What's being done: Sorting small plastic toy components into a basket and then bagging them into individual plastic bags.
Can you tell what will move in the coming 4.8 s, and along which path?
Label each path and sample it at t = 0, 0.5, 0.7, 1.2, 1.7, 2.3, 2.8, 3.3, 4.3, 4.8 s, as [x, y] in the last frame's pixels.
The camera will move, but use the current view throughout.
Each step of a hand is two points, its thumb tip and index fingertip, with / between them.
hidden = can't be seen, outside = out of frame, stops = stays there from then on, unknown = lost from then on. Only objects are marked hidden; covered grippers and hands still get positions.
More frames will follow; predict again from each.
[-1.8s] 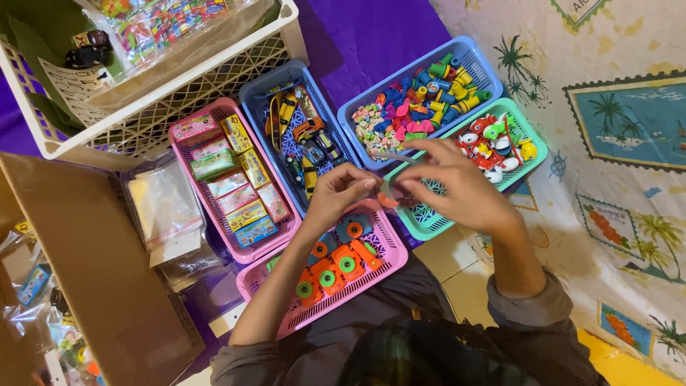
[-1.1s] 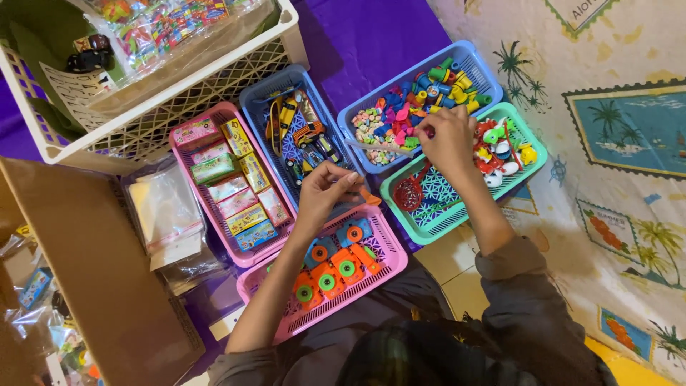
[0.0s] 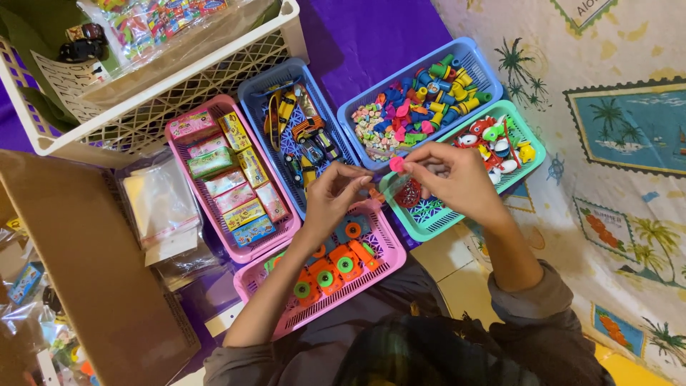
clear plastic bag: [384, 180] [383, 186] [383, 187] [385, 190] [388, 193] [354, 155] [355, 156] [357, 160] [359, 160] [372, 163]
orange plastic toy piece: [375, 195] [376, 203] [376, 204] [379, 210] [381, 215] [352, 191] [357, 190] [352, 183] hidden hidden
pink plastic toy piece: [398, 164] [402, 168] [403, 169] [397, 179] [399, 195] [355, 169] [359, 170] [357, 178] [354, 184] [366, 186]
yellow plastic toy piece: hidden hidden hidden [402, 189] [384, 189] [365, 189] [368, 187] [369, 176] [369, 185] [384, 186]
left hand: [368, 179]/[364, 175] [370, 183]/[366, 178] [369, 185]/[365, 180] [372, 187]/[368, 184] [377, 188]/[375, 184] [330, 158]/[328, 160] [336, 162]/[332, 164] [345, 165]/[338, 166] [337, 160]/[333, 159] [361, 165]/[356, 162]
right hand: [411, 170]/[404, 165] [419, 171]/[409, 165] [415, 168]/[407, 165] [413, 184]/[405, 180] [414, 196]/[404, 192] [460, 122]/[449, 111] [424, 123]/[414, 113] [435, 122]/[421, 115] [423, 129]/[400, 114] [413, 162]/[389, 149]

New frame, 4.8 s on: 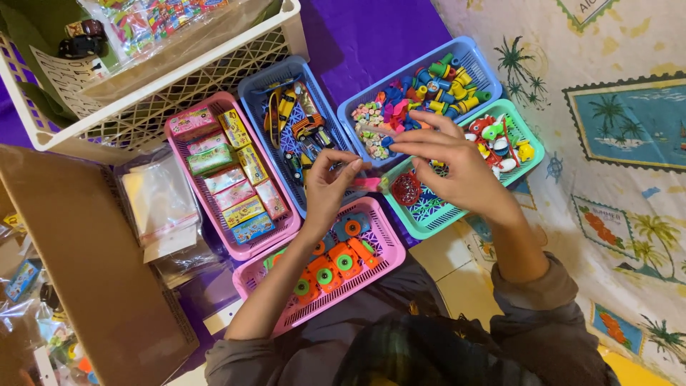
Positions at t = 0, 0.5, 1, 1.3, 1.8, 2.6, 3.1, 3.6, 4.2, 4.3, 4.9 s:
clear plastic bag: [373, 161] [377, 164] [354, 149] [355, 146] [353, 146] [369, 153] [377, 159] [360, 149] [365, 154] stops
pink plastic toy piece: [368, 183] [370, 184] [352, 170] [353, 170] [352, 171] [362, 177] [367, 181] [354, 177] [359, 181] stops
yellow plastic toy piece: [385, 183] [377, 175] [370, 166] [369, 167] [368, 170] hidden hidden [374, 179] stops
blue plastic toy piece: [392, 148] [387, 167] [355, 161] [354, 160] [353, 161] [369, 168] [374, 172] [358, 167] [363, 171] stops
purple plastic toy piece: hidden hidden hidden hidden [400, 130] [385, 138] [382, 165] [371, 164] [375, 169] stops
left hand: [362, 162]/[357, 160] [362, 167]/[359, 163] [334, 155]/[330, 156] [330, 154]/[326, 154] [332, 150]/[328, 150] [354, 161]/[351, 160] [359, 163]/[359, 162] [336, 154]/[336, 154] [343, 156]/[343, 157] stops
right hand: [414, 159]/[390, 147] [409, 175]/[390, 166] [447, 117]/[428, 108] [403, 136]/[392, 125] [410, 130]/[394, 115] [413, 153]/[392, 141] [404, 170]/[384, 163] [432, 125]/[429, 121] [422, 133]/[425, 136] [423, 134]/[426, 139] [420, 130]/[423, 142]

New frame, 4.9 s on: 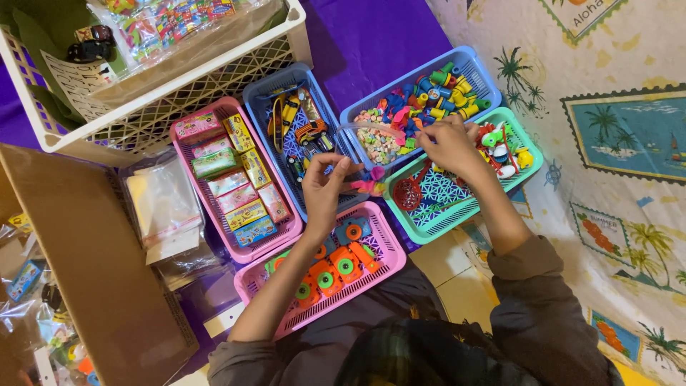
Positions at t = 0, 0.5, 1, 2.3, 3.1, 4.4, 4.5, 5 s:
clear plastic bag: [368, 160] [368, 160] [372, 164] [366, 167] [356, 154] [383, 173] [385, 174] [393, 164]
pink plastic toy piece: [361, 186] [361, 186] [366, 190] hidden [354, 181] [371, 196] [373, 198] [383, 184]
yellow plastic toy piece: [378, 189] [378, 189] [382, 194] hidden [371, 180] hidden hidden [396, 200]
green plastic toy piece: hidden [425, 134] [421, 130] [370, 171] [361, 168] [384, 187] [385, 187] [399, 183]
red plastic toy piece: hidden hidden hidden hidden [399, 121] [391, 158] [389, 167] [399, 168]
left hand: [345, 161]/[345, 161] [347, 161]/[347, 162] [353, 166]/[352, 166] [355, 166]/[353, 165] [330, 160]/[328, 159] [366, 174]/[364, 172] [368, 175]/[368, 172] [365, 174]/[352, 152]
right hand: [421, 137]/[424, 149] [432, 125]/[424, 130] [424, 129]/[422, 118] [429, 129]/[420, 125] [404, 140]/[399, 131] [404, 167]/[395, 163] [400, 177]/[391, 173] [418, 157]/[411, 155]

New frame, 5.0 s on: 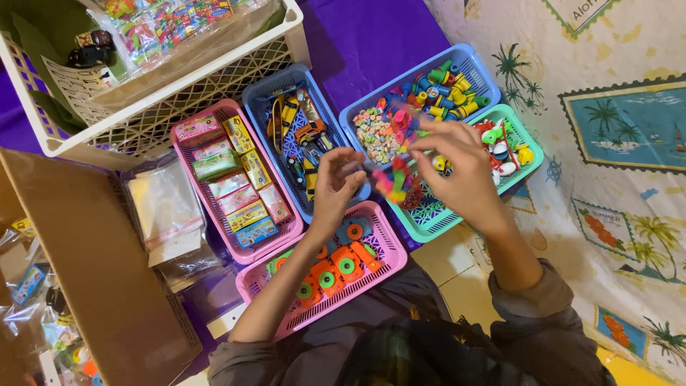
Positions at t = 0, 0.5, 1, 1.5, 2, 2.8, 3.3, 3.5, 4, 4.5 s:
clear plastic bag: [392, 161] [396, 153] [361, 128] [360, 127] [345, 135] [392, 159] [377, 162] [358, 146] [379, 174] [366, 207]
pink plastic toy piece: [383, 181] [383, 175] [347, 161] [342, 158] [337, 163] [365, 178] hidden hidden hidden hidden
yellow plastic toy piece: [397, 196] [399, 188] [365, 172] hidden hidden hidden [381, 200] [368, 190] [377, 213] [390, 242]
green plastic toy piece: [399, 179] [395, 174] [356, 156] [352, 157] [349, 160] [382, 181] [385, 186] [386, 188] [389, 192] [381, 229]
red plastic toy piece: [399, 164] [390, 165] [358, 146] [353, 146] [347, 152] hidden hidden hidden hidden hidden
blue plastic toy piece: hidden hidden hidden hidden [445, 112] [409, 142] [370, 172] [353, 157] [350, 190] [347, 230]
left hand: [365, 172]/[351, 150] [372, 175]/[366, 152] [358, 168]/[361, 154] [358, 173]/[357, 156] [359, 174]/[354, 161] [388, 196]/[384, 167] [381, 186]/[386, 169] [362, 175]/[372, 168] [385, 199]/[383, 174] [346, 204]/[343, 198]
right hand: [417, 153]/[411, 151] [415, 155]/[405, 146] [446, 105]/[434, 95] [411, 133]/[412, 119] [442, 112]/[447, 105] [410, 145]/[416, 140] [407, 143]/[384, 148] [399, 167]/[411, 104] [388, 179]/[374, 174] [379, 197]/[359, 196]

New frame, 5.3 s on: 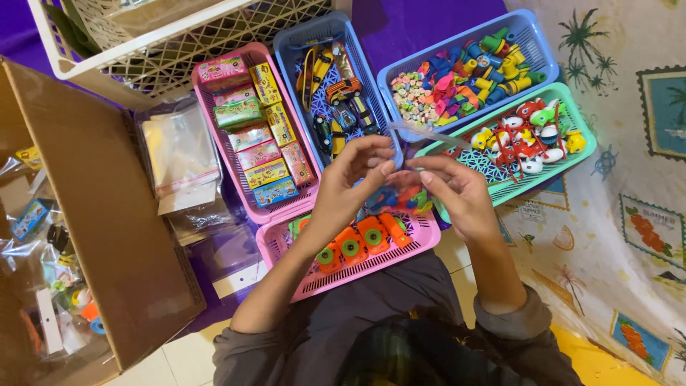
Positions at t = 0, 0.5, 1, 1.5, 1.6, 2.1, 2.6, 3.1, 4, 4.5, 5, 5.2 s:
clear plastic bag: [408, 174] [359, 197] [314, 250] [295, 265] [287, 269] [266, 284] [241, 291] [233, 312] [238, 315] [243, 313] stops
blue plastic toy piece: [379, 199] [336, 224] hidden hidden hidden hidden [236, 315] [228, 335] [233, 338] [239, 336] stops
thin adhesive backing strip: hidden hidden hidden hidden hidden [274, 258] [289, 222] [295, 223] [297, 221] [296, 230] hidden hidden
left hand: [393, 166]/[389, 140] [337, 178]/[340, 171] [322, 235]/[322, 225] [283, 256]/[295, 251] [276, 260]/[288, 256] [273, 270]/[272, 262] [226, 277]/[222, 269] [208, 296]/[206, 287] [211, 298]/[212, 290] [215, 295]/[217, 287] [221, 297]/[221, 290] [221, 295]/[221, 286]
right hand: [424, 175]/[411, 158] [392, 197]/[394, 161] [323, 236]/[319, 239] [291, 250]/[292, 255] [285, 252]/[285, 259] [279, 246]/[272, 254] [318, 198]/[310, 202] [315, 207]/[309, 207] [312, 210]/[306, 211] [305, 226]/[301, 226] [301, 239]/[292, 236] [307, 237]/[291, 231]

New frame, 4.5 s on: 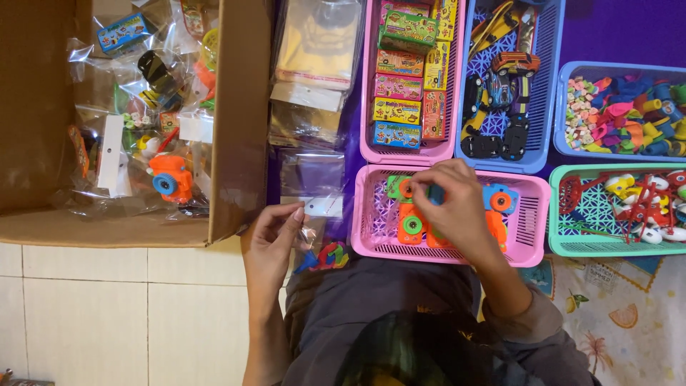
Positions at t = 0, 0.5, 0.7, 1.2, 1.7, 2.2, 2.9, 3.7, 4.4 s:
clear plastic bag: [318, 242] [321, 245] [323, 243] [343, 241] [356, 232] [357, 226] [355, 227] [353, 227] [350, 228]
left hand: [300, 211]/[300, 203] [305, 215]/[305, 208] [308, 214]/[308, 205] [338, 212]/[343, 202] [346, 198]/[353, 193] [341, 194]/[346, 188] stops
right hand: [414, 186]/[412, 183] [397, 196]/[389, 189] [405, 197]/[391, 183] [398, 192]/[397, 177] [398, 194]/[399, 178] [402, 196]/[400, 182] stops

